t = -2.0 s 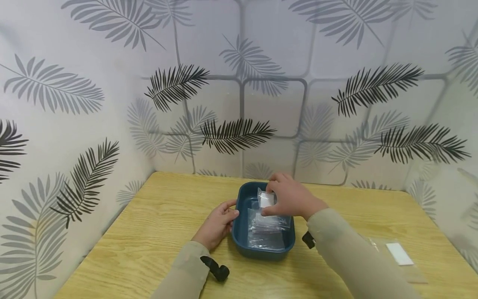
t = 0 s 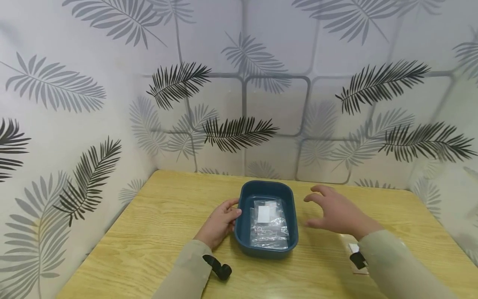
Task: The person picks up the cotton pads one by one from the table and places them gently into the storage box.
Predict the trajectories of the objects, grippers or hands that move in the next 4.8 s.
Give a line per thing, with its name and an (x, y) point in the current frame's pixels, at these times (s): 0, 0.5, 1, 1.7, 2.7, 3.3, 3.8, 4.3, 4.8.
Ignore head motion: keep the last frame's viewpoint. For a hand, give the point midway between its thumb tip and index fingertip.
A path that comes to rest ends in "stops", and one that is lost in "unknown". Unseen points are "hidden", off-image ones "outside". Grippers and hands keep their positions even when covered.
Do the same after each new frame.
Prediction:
cotton pad in clear plastic bag: (353, 250) (353, 250) (353, 250) (359, 254) (359, 253) (361, 256) (350, 246) (328, 225) (307, 212)
right hand: (300, 207) (322, 220) (345, 240) (347, 248) (346, 249) (350, 253) (339, 242) (321, 223) (303, 210)

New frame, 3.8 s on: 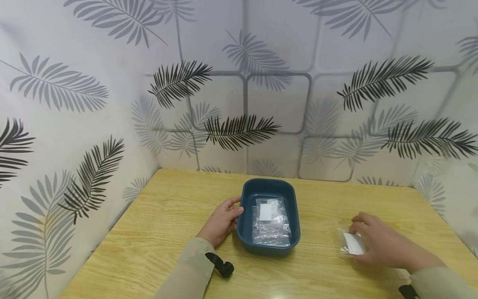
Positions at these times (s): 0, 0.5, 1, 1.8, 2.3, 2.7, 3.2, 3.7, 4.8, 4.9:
cotton pad in clear plastic bag: (352, 243) (330, 222) (309, 209) (278, 201) (272, 213) stops
right hand: (342, 240) (323, 220) (305, 207) (277, 199) (274, 197) (279, 198) (303, 200) (324, 209) (377, 232) (381, 235)

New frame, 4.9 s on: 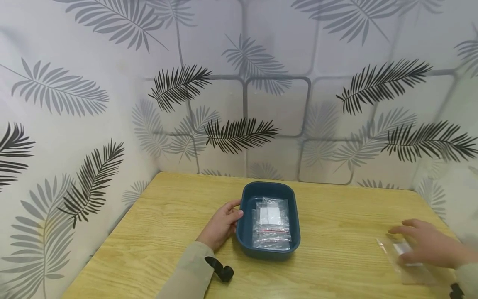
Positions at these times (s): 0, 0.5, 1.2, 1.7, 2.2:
cotton pad in clear plastic bag: (405, 255) (406, 256) (403, 254) (377, 241) (327, 214)
right hand: (382, 238) (390, 248) (390, 246) (364, 234) (317, 209)

